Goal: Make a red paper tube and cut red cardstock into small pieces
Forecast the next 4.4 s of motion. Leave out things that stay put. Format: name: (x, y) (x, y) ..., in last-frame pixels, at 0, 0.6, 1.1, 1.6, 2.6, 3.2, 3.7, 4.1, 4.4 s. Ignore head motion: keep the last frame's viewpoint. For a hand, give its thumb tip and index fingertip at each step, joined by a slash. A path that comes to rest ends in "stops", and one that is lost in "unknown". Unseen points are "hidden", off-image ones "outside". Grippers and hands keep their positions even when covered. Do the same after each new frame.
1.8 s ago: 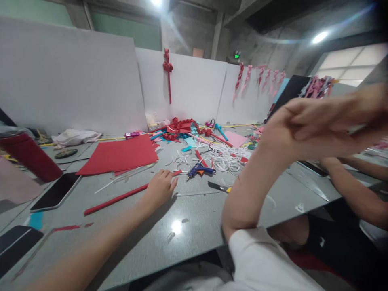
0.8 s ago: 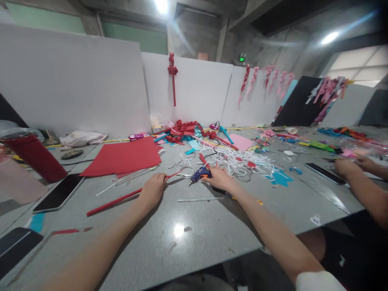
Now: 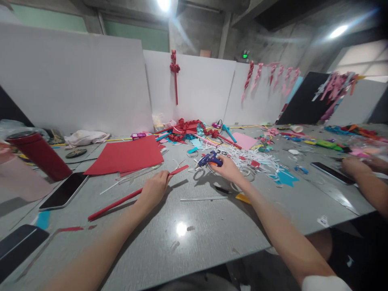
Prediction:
red paper tube: (141, 191) (133, 199) (136, 195) stops
blue hot glue gun: (209, 158) (211, 155) (216, 150) (220, 149) (228, 145) (235, 147) (263, 144) (253, 143) (254, 142)
coiled white paper strip: (200, 169) (203, 164) (206, 160) (188, 150) (207, 160) (216, 169) (214, 168) (194, 157) (171, 155)
left hand: (170, 177)/(169, 179) (175, 175)/(175, 173) (206, 162)/(205, 167) (189, 144)/(188, 149) (206, 150)/(209, 157) (220, 159)/(210, 165) (221, 157)/(209, 168) (198, 152)/(194, 165) (177, 151)/(176, 158)
right hand: (210, 164)/(214, 163) (211, 160)/(213, 163) (218, 154)/(222, 159) unknown

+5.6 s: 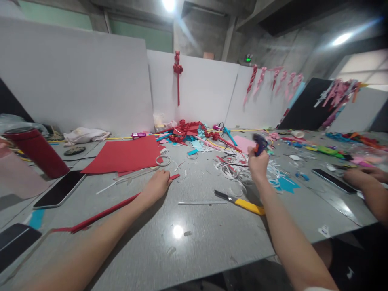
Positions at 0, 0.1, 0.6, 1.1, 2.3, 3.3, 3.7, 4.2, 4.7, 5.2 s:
red paper tube: (130, 200) (131, 199) (130, 201) (128, 201) (132, 203) (130, 205) (126, 205) hidden hidden (175, 195)
blue hot glue gun: (260, 143) (246, 144) (211, 159) (206, 163) (207, 162) (205, 163) (206, 164) (212, 168) hidden hidden
left hand: (171, 180)/(170, 181) (170, 180)/(170, 182) (167, 181)/(168, 183) (169, 186)/(173, 180) (173, 187)/(175, 183) (172, 186)/(174, 182) (171, 184)/(172, 178) (177, 167)/(179, 168) (214, 161)/(211, 171) (210, 167)/(206, 173)
right hand: (250, 146)/(250, 150) (238, 149)/(242, 152) (210, 165)/(215, 165) (208, 169)/(211, 167) (209, 169)/(210, 165) (210, 170)/(209, 164) (210, 169)/(209, 166) (207, 170)/(214, 161) (217, 166)/(209, 158) (219, 160)/(214, 153)

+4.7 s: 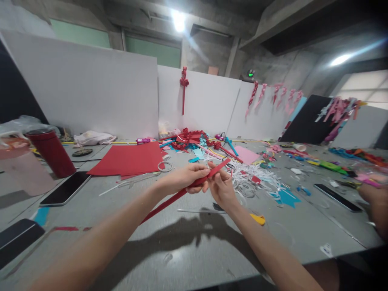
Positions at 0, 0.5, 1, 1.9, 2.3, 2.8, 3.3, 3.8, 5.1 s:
red paper tube: (179, 195) (179, 192) (174, 192) (164, 195) (152, 198) stops
left hand: (214, 169)/(211, 178) (210, 175)/(206, 181) (205, 181)/(203, 184) (194, 186)/(193, 187) (181, 192)/(183, 192) (180, 192)/(180, 194) (181, 193)/(181, 194) (174, 197)/(188, 183) (181, 193)/(183, 179)
right hand: (216, 175)/(210, 167) (218, 169)/(214, 162) (218, 168)/(210, 164) (205, 171)/(204, 166) (193, 180)/(193, 178) (190, 183)/(189, 180) (189, 185)/(188, 182) (190, 184)/(187, 181) (192, 185)/(190, 182)

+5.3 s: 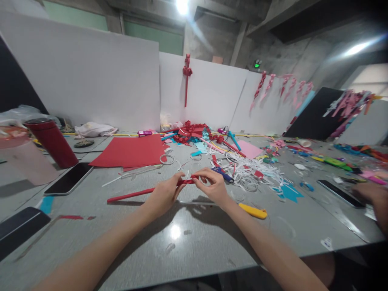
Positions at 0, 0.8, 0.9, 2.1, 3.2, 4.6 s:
left hand: (184, 185)/(185, 175) (185, 188)/(188, 186) (185, 188)/(187, 186) (182, 190)/(186, 189) (182, 191)/(186, 191) (177, 195)/(185, 194)
right hand: (195, 179)/(193, 176) (194, 185)/(190, 184) (194, 185)/(190, 184) (192, 187)/(188, 187) (191, 190)/(187, 189) (195, 192)/(194, 192)

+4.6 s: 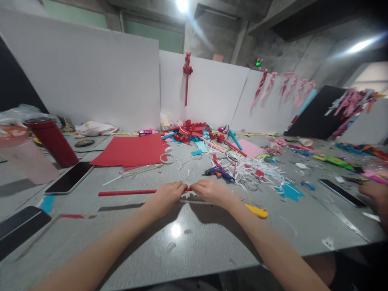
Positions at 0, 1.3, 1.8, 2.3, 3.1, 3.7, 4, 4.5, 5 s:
left hand: (178, 194)/(185, 193) (185, 194)/(184, 194) (185, 190)/(188, 187) (185, 190)/(189, 187) (187, 188)/(190, 186) (184, 189)/(188, 187) stops
right hand: (196, 191)/(194, 192) (194, 194)/(192, 194) (195, 187)/(192, 182) (197, 187)/(192, 182) (194, 187)/(192, 183) (191, 188)/(189, 186) (189, 187)/(187, 187) (190, 186)/(185, 188) (187, 186)/(183, 186)

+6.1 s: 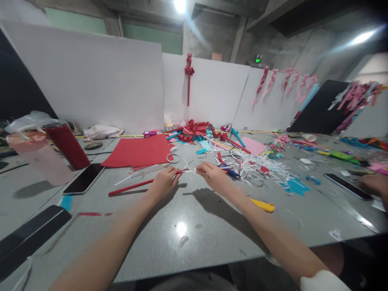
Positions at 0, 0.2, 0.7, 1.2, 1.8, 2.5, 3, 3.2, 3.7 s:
red paper tube: (149, 182) (151, 183) (155, 186) (157, 188) (158, 190) (156, 187) (157, 187) (157, 187) (160, 185)
thin white stick: (209, 169) (211, 172) (214, 174) (214, 174) (214, 176) hidden hidden hidden hidden
left hand: (180, 175)/(182, 173) (184, 178)/(186, 176) (188, 181)/(189, 179) (189, 182)/(191, 182) (190, 183)/(191, 185) (188, 181)/(190, 181) (188, 182)/(191, 180) (188, 182)/(191, 182) (189, 183)/(189, 178)

